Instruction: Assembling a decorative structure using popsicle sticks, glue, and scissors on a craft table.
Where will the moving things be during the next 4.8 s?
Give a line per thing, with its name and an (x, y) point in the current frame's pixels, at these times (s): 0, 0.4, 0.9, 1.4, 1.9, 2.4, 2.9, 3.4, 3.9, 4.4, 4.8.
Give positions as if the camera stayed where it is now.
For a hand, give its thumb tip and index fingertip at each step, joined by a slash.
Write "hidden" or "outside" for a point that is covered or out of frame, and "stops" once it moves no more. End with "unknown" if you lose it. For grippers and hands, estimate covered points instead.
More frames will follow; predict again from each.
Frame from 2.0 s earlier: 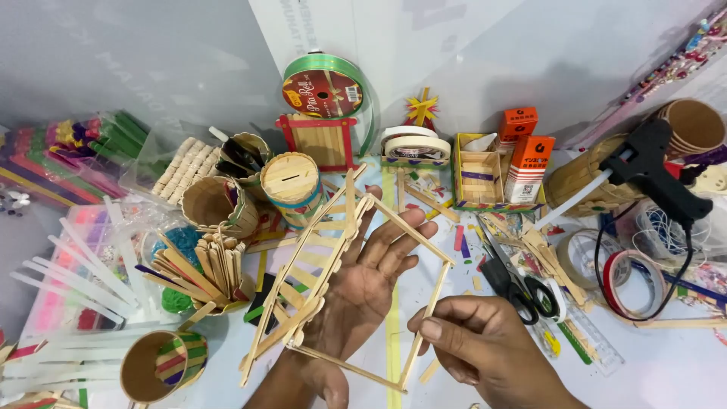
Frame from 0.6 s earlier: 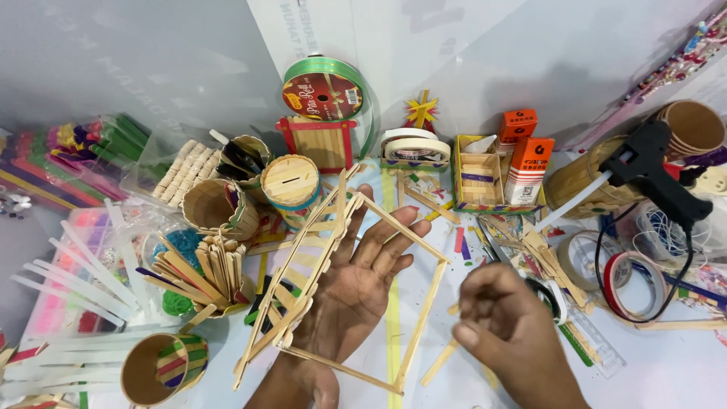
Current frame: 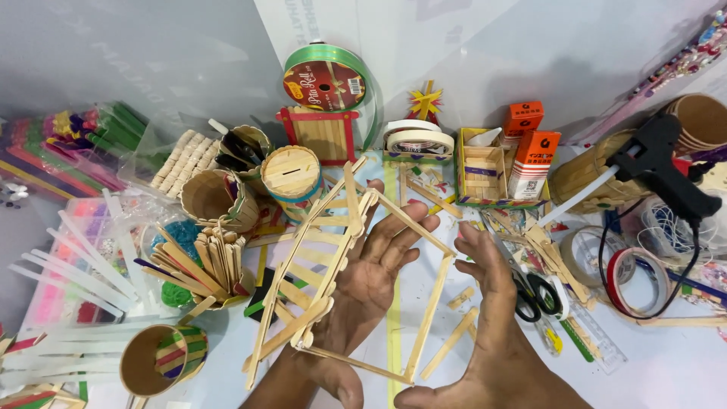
popsicle stick structure: (332, 278) (333, 278) (333, 278) (335, 279) (353, 263) (401, 258) (403, 249) (452, 276) (453, 281) (445, 282) (436, 292)
left hand: (356, 352)/(373, 193) (360, 372)/(376, 201) (361, 331)/(375, 194) (353, 349)/(371, 191) (373, 394)/(391, 192) (387, 308)/(407, 260) outside/(478, 369) (443, 327)/(478, 201) (446, 327)/(480, 199) (459, 339)/(428, 185) (454, 364)/(383, 204)
right hand: (407, 401)/(489, 240) (402, 390)/(486, 236) (403, 385)/(490, 236) (404, 378)/(482, 234) (411, 361)/(506, 231) (462, 343)/(515, 211) (468, 328)/(489, 191) (452, 329)/(475, 202) (451, 326)/(469, 202) (485, 367)/(503, 174) (473, 382)/(457, 185)

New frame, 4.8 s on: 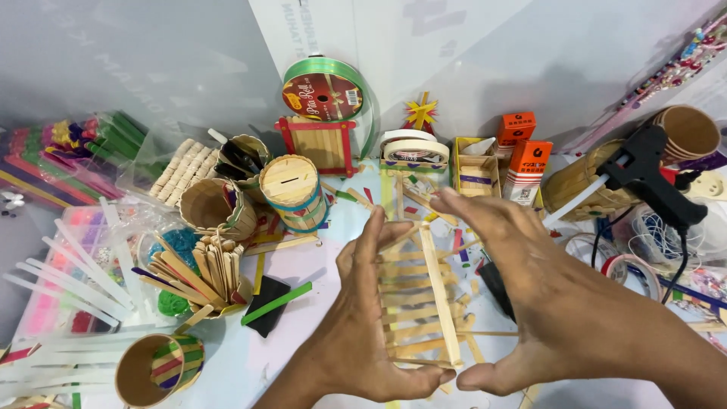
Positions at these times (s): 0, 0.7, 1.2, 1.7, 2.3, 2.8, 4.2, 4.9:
popsicle stick structure: (426, 301) (434, 304) (431, 298) (427, 294) (426, 295) (426, 297) (425, 294) (428, 278)
left hand: (444, 373)/(374, 214) (450, 372)/(381, 236) (453, 365)/(387, 236) (452, 368)/(404, 234) (452, 366)/(406, 237) (452, 366)/(407, 236) (455, 366)/(390, 232) (452, 366)/(380, 252)
right hand: (464, 391)/(446, 196) (448, 380)/(415, 229) (460, 303)/(447, 260) (439, 296)/(431, 267) (435, 297)/(429, 265) (433, 297)/(426, 266) (432, 297)/(426, 266) (484, 311)/(470, 270)

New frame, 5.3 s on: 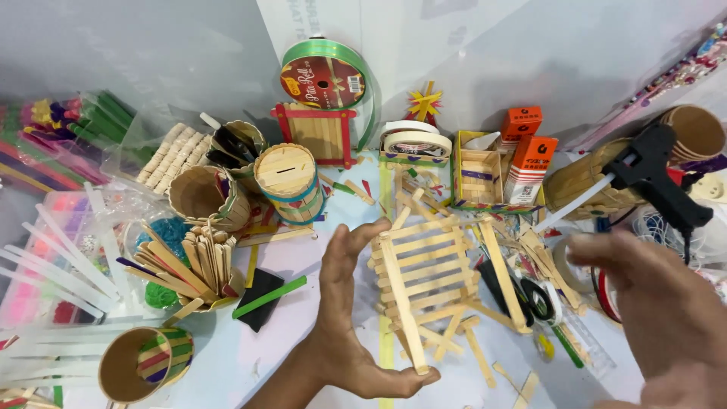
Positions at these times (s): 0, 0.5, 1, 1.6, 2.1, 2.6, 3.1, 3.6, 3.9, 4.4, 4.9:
popsicle stick structure: (429, 278) (457, 298) (451, 299) (453, 299) (448, 301) (447, 302) (447, 303) (451, 303) (448, 301) stops
left hand: (429, 368)/(342, 228) (425, 380)/(347, 216) (430, 380)/(353, 216) (414, 372)/(341, 205) (414, 374)/(343, 206) (414, 377)/(345, 207) (413, 378)/(347, 206) (417, 380)/(352, 210) stops
right hand: (610, 396)/(612, 235) (531, 261)/(525, 264) (503, 275)/(507, 297) (526, 380)/(516, 207) (502, 366)/(504, 212) (501, 366)/(503, 213) (502, 368)/(500, 215) (507, 367)/(488, 221) (506, 364)/(489, 232) stops

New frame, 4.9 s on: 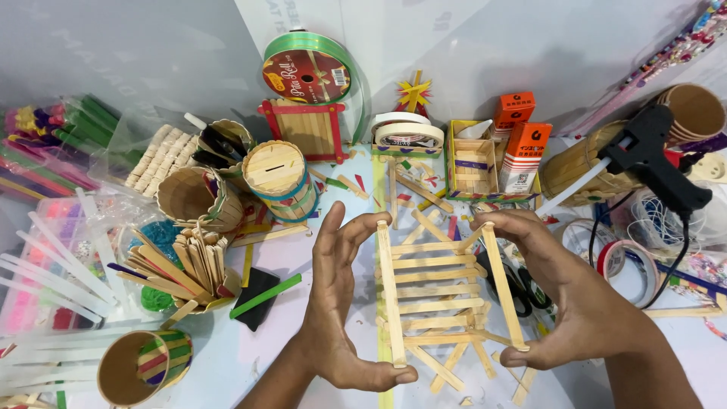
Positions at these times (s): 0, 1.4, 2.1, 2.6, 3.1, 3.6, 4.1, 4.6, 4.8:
popsicle stick structure: (438, 287) (439, 288) (438, 287) (438, 287) (432, 283) (416, 283) stops
left hand: (407, 372)/(339, 205) (409, 374)/(340, 207) (408, 373)/(340, 206) (408, 373)/(340, 207) (410, 362)/(344, 203) (399, 351)/(360, 196) (394, 355)/(362, 200) (402, 359)/(364, 199) (405, 352)/(361, 196)
right hand: (502, 350)/(482, 221) (505, 352)/(482, 223) (504, 352)/(482, 223) (505, 351)/(482, 221) (497, 341)/(475, 215) (472, 335)/(458, 219) (475, 338)/(460, 210) (478, 337)/(466, 207) (473, 334)/(457, 217)

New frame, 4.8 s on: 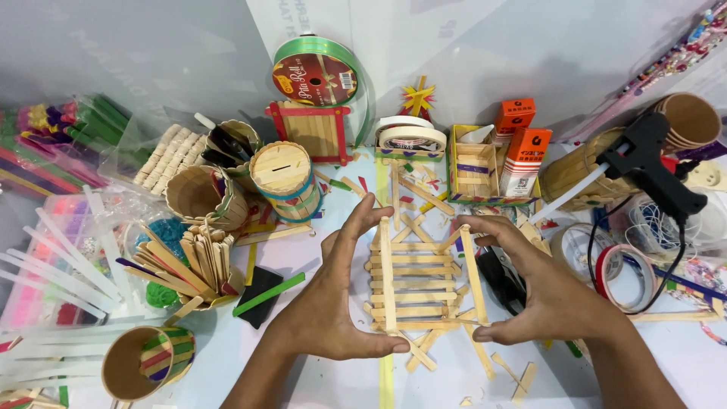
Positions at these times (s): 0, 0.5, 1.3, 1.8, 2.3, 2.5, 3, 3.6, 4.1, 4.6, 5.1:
popsicle stick structure: (417, 284) (415, 281) (425, 287) (417, 271) (378, 281) (372, 282) (370, 295) (377, 296) (364, 284) (375, 266) (379, 281)
black hot glue gun: (646, 160) (646, 160) (646, 160) (646, 160) (646, 160) (646, 162) (652, 163) outside (601, 252) (520, 295) (508, 308)
left hand: (408, 349)/(367, 196) (399, 334)/(348, 186) (290, 226)/(325, 184) (395, 299)/(397, 276) (351, 298)/(350, 284) (338, 291)/(339, 276) (327, 289)/(337, 261) (337, 291)/(344, 275) (326, 245)/(339, 227) (340, 216)/(362, 210) (336, 231)/(362, 220)
right hand: (474, 333)/(460, 220) (472, 338)/(466, 209) (488, 300)/(469, 287) (463, 304)/(460, 293) (647, 194)/(672, 150) (641, 201)/(675, 152) (649, 201)/(668, 150) outside (600, 283)/(562, 273) (526, 328)/(511, 330) (495, 338)/(506, 344)

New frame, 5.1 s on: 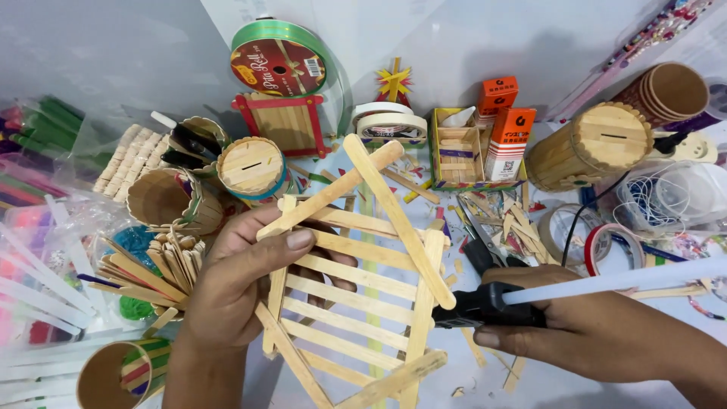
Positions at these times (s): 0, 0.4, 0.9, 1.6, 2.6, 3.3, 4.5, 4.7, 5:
right hand: (480, 334)/(492, 338) (472, 336)/(478, 335) (472, 337)/(480, 339) (479, 339)/(493, 341) (519, 299)/(500, 266) (522, 290)/(502, 266) (532, 285)/(512, 266) (534, 286)/(516, 266) (531, 294)/(511, 270)

